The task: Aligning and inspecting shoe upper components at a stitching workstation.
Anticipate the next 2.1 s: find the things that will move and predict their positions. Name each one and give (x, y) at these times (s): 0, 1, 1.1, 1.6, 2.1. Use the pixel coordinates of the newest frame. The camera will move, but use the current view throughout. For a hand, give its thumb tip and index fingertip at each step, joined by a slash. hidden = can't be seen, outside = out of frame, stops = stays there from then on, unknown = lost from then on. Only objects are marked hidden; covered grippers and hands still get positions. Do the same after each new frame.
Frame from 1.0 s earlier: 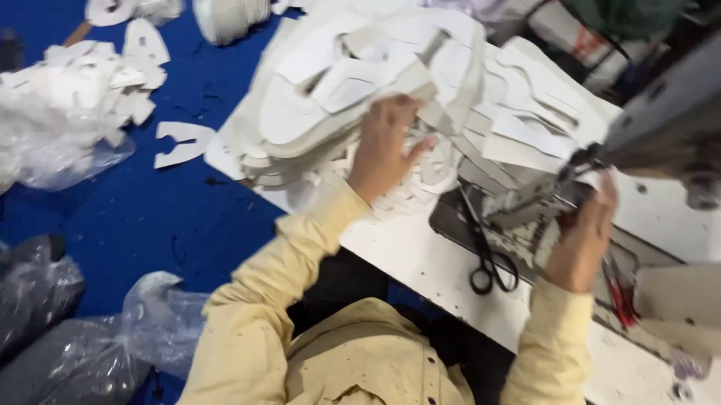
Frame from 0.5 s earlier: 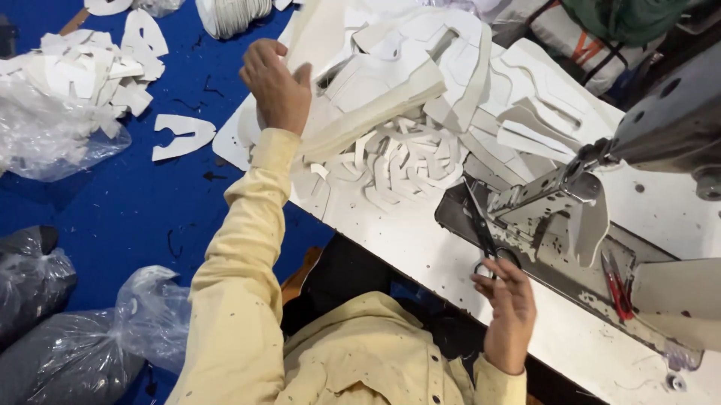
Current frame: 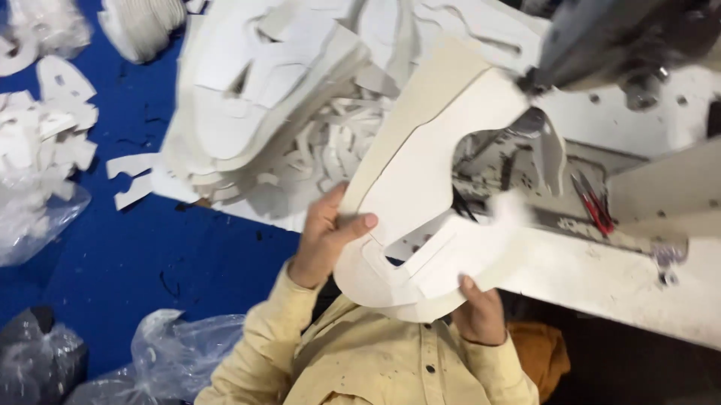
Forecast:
white U-shaped shoe upper: (419, 197) (471, 212) (471, 213) (470, 215) (460, 207)
left hand: (375, 219)/(377, 186) (424, 230)/(421, 209) (423, 232)/(420, 211) (417, 240)/(417, 226) (358, 181)/(362, 171)
right hand: (471, 267)/(457, 240) (492, 253)/(495, 233) (492, 255)/(498, 234) (451, 250)/(463, 227) (441, 235)/(451, 213)

